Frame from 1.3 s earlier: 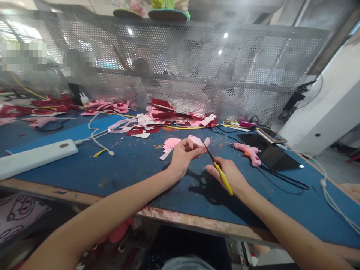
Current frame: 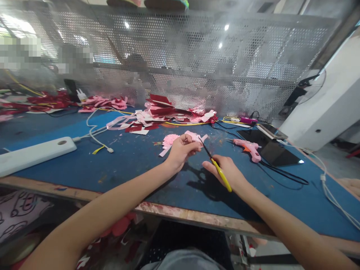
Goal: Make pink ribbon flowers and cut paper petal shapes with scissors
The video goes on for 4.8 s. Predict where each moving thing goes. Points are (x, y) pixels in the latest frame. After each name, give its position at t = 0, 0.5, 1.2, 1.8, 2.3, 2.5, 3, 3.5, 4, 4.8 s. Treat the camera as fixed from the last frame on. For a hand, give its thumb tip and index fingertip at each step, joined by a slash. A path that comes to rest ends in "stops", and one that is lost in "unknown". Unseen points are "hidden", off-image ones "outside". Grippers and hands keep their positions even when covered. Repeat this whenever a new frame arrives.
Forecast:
scissors with yellow and red handles: (215, 164) (215, 163) (215, 164) (214, 163) (217, 161) (218, 161) (215, 162) (217, 162) (229, 158) (239, 168)
pink ribbon strip: (197, 139) (196, 138) (197, 139) (197, 140) (197, 139) (197, 139) (198, 141) (200, 142) (197, 136) (205, 145)
left hand: (202, 145)/(190, 143) (202, 143)/(193, 140) (202, 145)/(187, 138) (204, 148)/(188, 140) (203, 145)/(187, 141) (201, 145)/(186, 140) (204, 148)/(188, 141) (204, 147)/(191, 143) (203, 144)/(203, 140) (207, 157)/(211, 148)
right hand: (203, 162)/(213, 170) (202, 162)/(213, 170) (203, 161)/(212, 171) (203, 160)/(211, 173) (204, 156)/(214, 171) (204, 157)/(214, 171) (202, 159)/(212, 172) (204, 156)/(213, 171) (215, 158)/(231, 168) (238, 177)/(243, 180)

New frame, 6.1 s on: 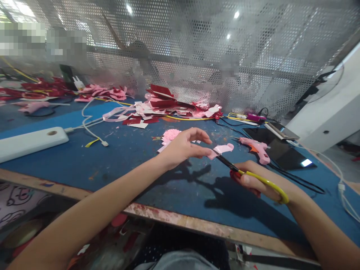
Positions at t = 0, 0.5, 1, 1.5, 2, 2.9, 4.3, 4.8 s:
scissors with yellow and red handles: (244, 173) (230, 168) (230, 168) (232, 170) (230, 171) (231, 172) (234, 173) (234, 172)
left hand: (213, 153)/(208, 141) (208, 139)/(203, 141) (211, 144)/(201, 141) (215, 148)/(200, 142) (213, 147)/(196, 143) (213, 147)/(196, 141) (214, 148)/(198, 142) (216, 152)/(199, 144)
right hand: (237, 178)/(244, 187) (216, 167)/(229, 177) (217, 169)/(229, 180) (220, 168)/(232, 182) (225, 167)/(229, 184) (220, 167)/(230, 186) (225, 170)/(235, 187) (219, 170)/(235, 184)

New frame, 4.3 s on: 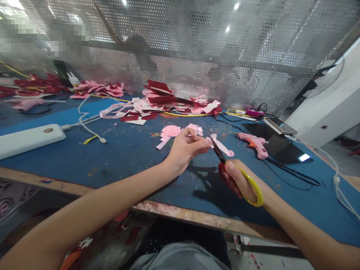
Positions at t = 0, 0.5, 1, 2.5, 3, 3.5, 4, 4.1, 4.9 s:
scissors with yellow and red handles: (231, 167) (231, 166) (231, 166) (242, 154) (245, 151) (247, 149) (247, 148) (249, 146) (255, 143)
pink ribbon strip: (220, 146) (219, 146) (215, 152) (211, 160) (208, 157) (207, 155) (207, 155) (207, 155) (211, 149)
left hand: (212, 143)/(195, 137) (213, 147)/(197, 139) (215, 149)/(198, 139) (217, 155)/(217, 155) (210, 153)/(214, 151) (205, 148)/(207, 148) (202, 142)/(202, 145) (198, 137)/(199, 140) (204, 150)/(203, 152)
right hand: (222, 164)/(232, 181) (216, 164)/(232, 178) (220, 164)/(230, 179) (263, 134)/(229, 164) (266, 133)/(232, 158) (263, 131)/(231, 152) (265, 131)/(232, 146) (268, 130)/(234, 143) (273, 126)/(243, 142)

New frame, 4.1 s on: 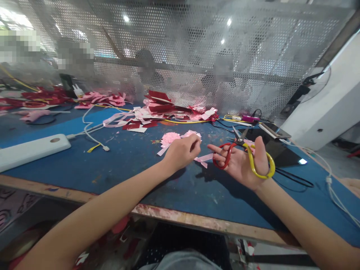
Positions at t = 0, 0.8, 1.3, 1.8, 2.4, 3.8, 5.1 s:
scissors with yellow and red handles: (242, 151) (248, 148) (230, 164) (229, 164) (228, 165) stops
pink ribbon strip: (204, 158) (209, 154) (200, 119) (219, 144) stops
left hand: (197, 143)/(198, 146) (203, 155)/(202, 157) (189, 131)/(193, 134) (203, 148)/(201, 154) (202, 149)/(200, 155) (210, 148)/(209, 152) (210, 147)/(208, 153)
right hand: (258, 136)/(229, 148) (264, 132)/(238, 146) (220, 173)/(231, 172) (227, 169)/(225, 177) (229, 164)/(224, 179) (222, 169)/(221, 177) (213, 162)/(229, 182)

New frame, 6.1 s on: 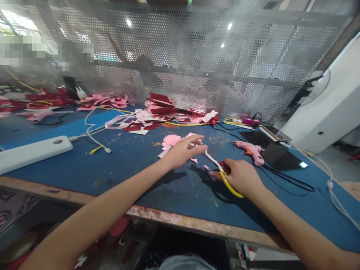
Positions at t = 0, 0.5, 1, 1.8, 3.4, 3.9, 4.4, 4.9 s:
scissors with yellow and red handles: (223, 175) (220, 180) (221, 182) (237, 164) (231, 161) (242, 169) stops
pink ribbon strip: (213, 160) (210, 167) (208, 171) (227, 153) hidden hidden hidden hidden
pink ribbon flower with tails: (170, 142) (170, 142) (170, 142) (170, 142) (170, 139) (168, 139) (171, 153) (176, 168)
small pink ribbon petal: (194, 160) (194, 160) (194, 160) (194, 160) (194, 160) (194, 160) (193, 160) (201, 155)
left hand: (205, 150)/(206, 141) (204, 161)/(205, 161) (201, 165)/(200, 167) (194, 131)/(199, 135) (182, 133)/(179, 133) (176, 143)/(172, 134) (183, 157)/(185, 149) (179, 178)/(194, 169)
right hand: (212, 171)/(226, 174) (211, 175)/(223, 173) (211, 176)/(222, 176) (231, 160)/(239, 163) (224, 160)/(234, 165) (200, 160)/(202, 159) (196, 161)/(194, 163) (204, 159)/(201, 158)

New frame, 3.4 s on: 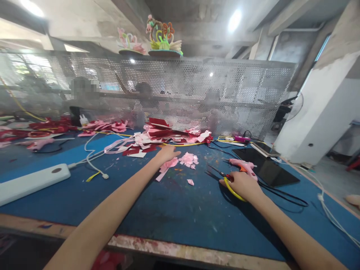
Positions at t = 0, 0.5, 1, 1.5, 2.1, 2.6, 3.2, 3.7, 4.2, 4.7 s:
scissors with yellow and red handles: (227, 181) (237, 188) stops
pink ribbon flower with tails: (170, 162) (167, 162) (170, 176) (175, 190) (185, 178) (189, 181) (190, 185) (189, 168) (185, 175) (186, 177)
small pink ribbon petal: (191, 181) (191, 181) (191, 181) (199, 176) (202, 177) (202, 178) (201, 182) hidden hidden hidden
left hand: (181, 154)/(178, 155) (175, 165)/(171, 156) (182, 179)/(184, 171) (179, 202)/(193, 190) (192, 184)/(196, 175) (196, 189)/(198, 177) (198, 188)/(196, 180) (196, 169)/(188, 159) (196, 169)/(196, 167) (191, 164)/(191, 165)
right hand: (222, 180)/(232, 184) (198, 181)/(200, 180) (194, 182)/(193, 184) (201, 180)/(199, 178) (203, 176)/(204, 174) (203, 178)/(207, 174) (202, 181)/(204, 176) (196, 182)/(198, 181) (200, 176)/(202, 181) (199, 178)/(202, 183)

